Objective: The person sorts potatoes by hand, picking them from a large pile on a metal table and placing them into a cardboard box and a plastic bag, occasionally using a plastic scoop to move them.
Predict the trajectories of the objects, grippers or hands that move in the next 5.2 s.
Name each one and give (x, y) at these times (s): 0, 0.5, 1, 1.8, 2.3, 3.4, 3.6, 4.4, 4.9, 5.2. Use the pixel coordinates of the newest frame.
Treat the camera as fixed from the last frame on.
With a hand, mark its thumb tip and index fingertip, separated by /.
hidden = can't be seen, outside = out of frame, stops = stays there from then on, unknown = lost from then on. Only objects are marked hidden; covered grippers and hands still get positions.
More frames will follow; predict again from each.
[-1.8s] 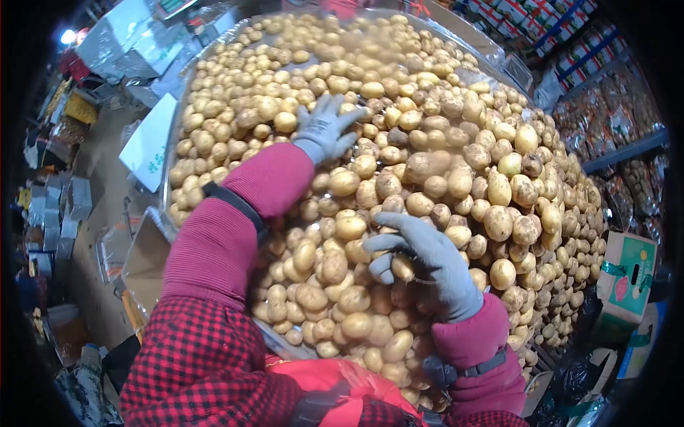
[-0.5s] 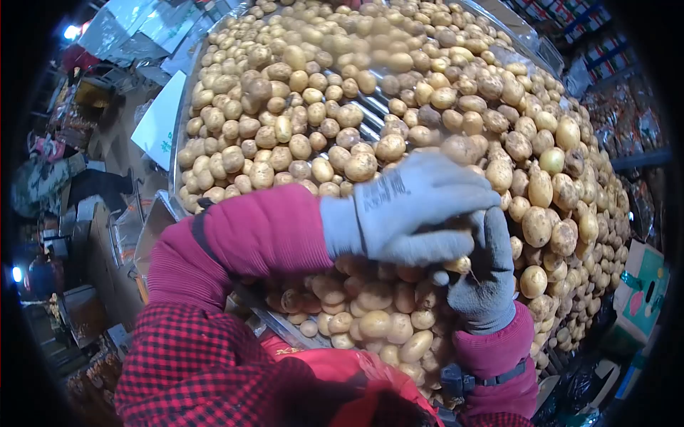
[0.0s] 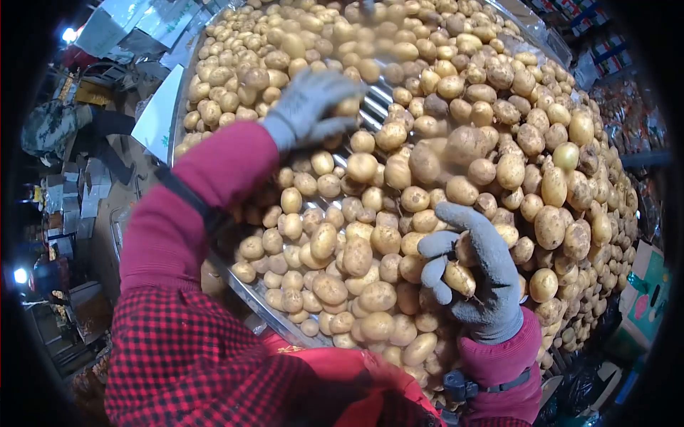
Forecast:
handful of small potatoes: (462, 269) (457, 266) (453, 272) (453, 260) (458, 281) (453, 274) (453, 280) (449, 293) stops
left hand: (347, 119)/(362, 90) (364, 162)/(383, 135) (350, 120)/(362, 103) (460, 66)/(453, 60) (320, 135)/(328, 117) (419, 82)/(406, 71) (357, 114)/(345, 104) (353, 127)/(347, 105) stops
right hand: (464, 247)/(441, 211) (452, 257)/(438, 211) (467, 237)/(431, 217) (451, 239)/(428, 207) (472, 254)/(434, 217) (440, 269)/(430, 215) (472, 240)/(430, 216) (464, 254)/(433, 225) (428, 304)/(429, 234) (436, 296)/(432, 230)

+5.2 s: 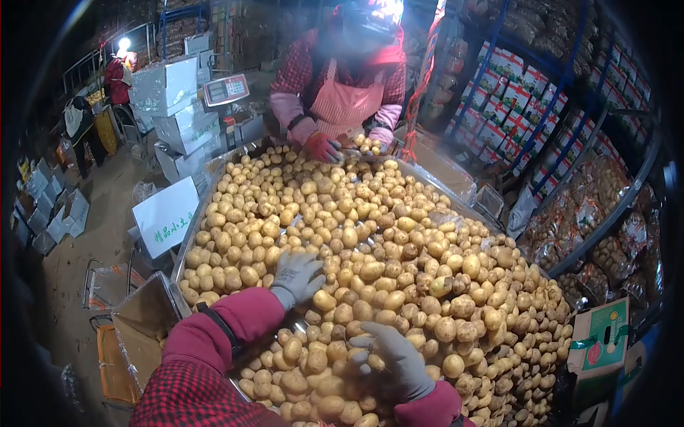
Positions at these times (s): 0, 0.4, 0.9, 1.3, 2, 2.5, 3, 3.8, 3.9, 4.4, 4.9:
handful of small potatoes: (376, 360) (376, 353) (377, 348) (377, 347) (375, 344) (382, 347) (381, 351) (383, 350) (387, 349) (395, 344) (391, 345)
greenish potato: hidden (377, 253) (377, 253) (377, 253) hidden hidden hidden (227, 278) (212, 291) (130, 403) outside
knobby blemished potato: hidden hidden hidden hidden (302, 221) (302, 221) (307, 224) (233, 257) (218, 270) (134, 388) outside
left hand: (322, 279)/(321, 265) (319, 327)/(328, 301) (344, 269)/(355, 255) (364, 238)/(370, 220) (382, 261)/(381, 252) (367, 286)/(369, 278) (304, 228)/(308, 217) (228, 261)/(235, 241) (208, 268)/(215, 251) (121, 381)/(126, 369) outside
right hand: (367, 354)/(365, 328) (381, 332)/(362, 325) (381, 325)/(363, 323) (381, 329)/(361, 326) (379, 326)/(361, 323) (369, 346)/(370, 331) (373, 349)/(371, 332) (377, 339)/(375, 320) (390, 328)/(379, 317) (388, 339)/(384, 312) (380, 348)/(378, 317)

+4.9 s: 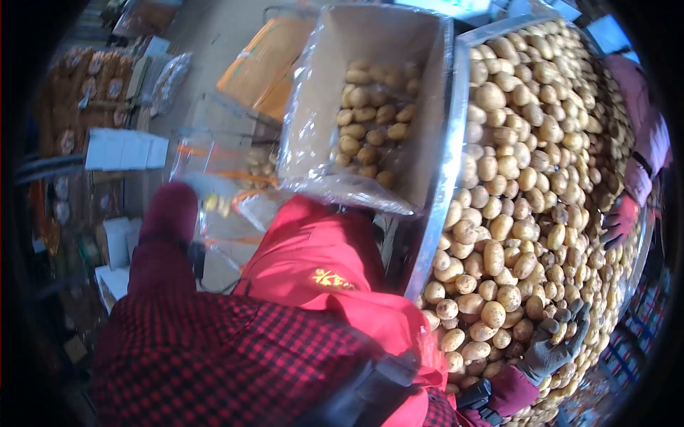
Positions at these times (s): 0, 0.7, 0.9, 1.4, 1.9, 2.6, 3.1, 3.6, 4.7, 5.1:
small round potato: hidden hidden hidden hidden (597, 198) (478, 138) hidden hidden hidden hidden
left hand: (227, 194)/(237, 196) (451, 96)/(444, 77) (538, 211)/(575, 194) (559, 207)/(580, 218) (597, 207)/(607, 195) (478, 157)/(487, 141) (231, 258)/(234, 258) (540, 234)/(568, 226) (599, 273)/(603, 266) (591, 228)/(594, 223)
right hand: (559, 322)/(583, 305) (561, 324)/(584, 308) (569, 323)/(584, 306) (568, 322)/(583, 306) (569, 325)/(582, 307) (575, 324)/(583, 305) (580, 328)/(582, 307) (562, 327)/(580, 308) (577, 326)/(583, 307) (586, 333)/(581, 309)

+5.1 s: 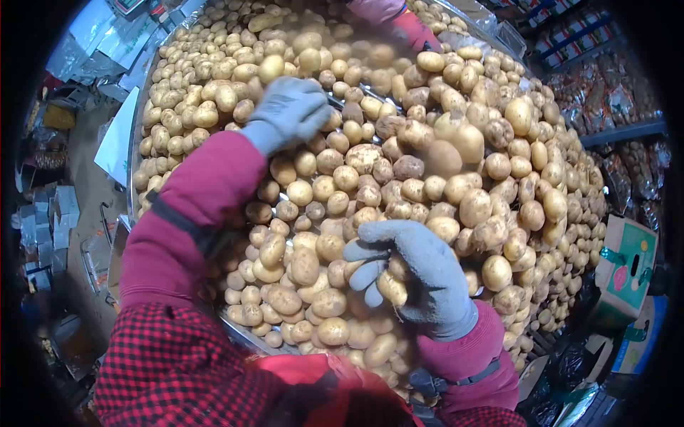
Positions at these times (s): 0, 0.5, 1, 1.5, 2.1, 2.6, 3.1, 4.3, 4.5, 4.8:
handful of small potatoes: (393, 282) (391, 285) (391, 287) (388, 281) (399, 264) (405, 253) (401, 254) (401, 271) (411, 267) (413, 261)
large scuffed potato: (363, 159) (326, 171) (288, 183) (252, 196) (137, 353) (197, 403) hidden hidden hidden hidden
left hand: (324, 116)/(322, 106) (376, 174)/(378, 146) (359, 222)/(358, 184) (220, 184)/(262, 149) (130, 353)/(132, 342) (186, 405)/(189, 406) (181, 385)/(174, 388) (393, 137)/(398, 108) (385, 136)/(389, 107) (402, 144)/(403, 105)
right hand: (397, 252)/(364, 233) (400, 241)/(360, 233) (388, 266)/(360, 235) (374, 262)/(362, 230) (385, 259)/(383, 213) (397, 253)/(391, 209) (390, 249)/(384, 203) (382, 268)/(377, 219) (403, 256)/(395, 215) (421, 241)/(414, 181)

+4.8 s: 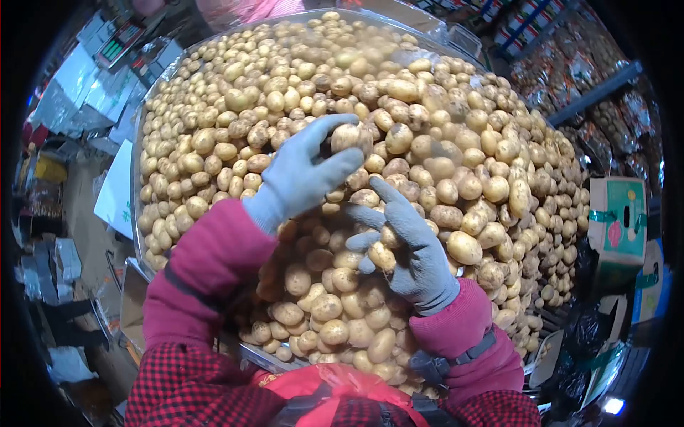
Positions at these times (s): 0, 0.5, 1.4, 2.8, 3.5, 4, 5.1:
handful of small potatoes: (385, 250) (398, 264) (404, 263) (364, 295) (388, 256) (398, 234) (409, 253)
round brownish potato: (351, 141) (381, 216) (386, 216) (332, 252) outside hidden hidden
left hand: (359, 158)/(357, 127) (382, 182)/(405, 159) (464, 131)/(467, 118) (350, 270)/(349, 230) outside outside (319, 274)/(323, 258)
right hand: (385, 229)/(375, 186) (376, 259)/(374, 207) (402, 210)/(370, 195) (342, 263)/(318, 262) (364, 228)/(333, 213) (405, 204)/(366, 194) (396, 240)/(393, 205)

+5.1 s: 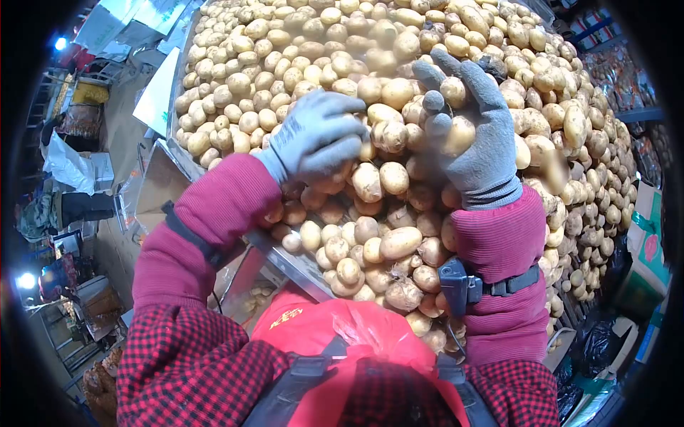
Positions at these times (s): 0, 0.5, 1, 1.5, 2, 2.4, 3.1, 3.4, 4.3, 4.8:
handful of small potatoes: (456, 117) (456, 117) (458, 117) (454, 120) (436, 105) (437, 111) (440, 115) (438, 117) (433, 121) (438, 126)
smooth oval yellow potato: hidden hidden hidden hidden (406, 7) (406, 7) (406, 7) (406, 7) (368, 30) (268, 79)
left hand: (350, 142)/(359, 127) (349, 109)/(360, 70) (373, 127)/(403, 99) (350, 36)/(365, 15) outside outside (347, 56)/(367, 28) (315, 101)/(337, 85) (345, 61)/(348, 55) (237, 91)/(246, 62)
right hand: (443, 99)/(443, 57) (467, 80)/(444, 54) (465, 86)/(448, 50) (459, 83)/(437, 59) (428, 76)/(425, 68) (421, 94)/(421, 72) (419, 104)/(420, 70) (423, 101)/(423, 68) (417, 101)/(415, 65) (435, 96)/(422, 71)

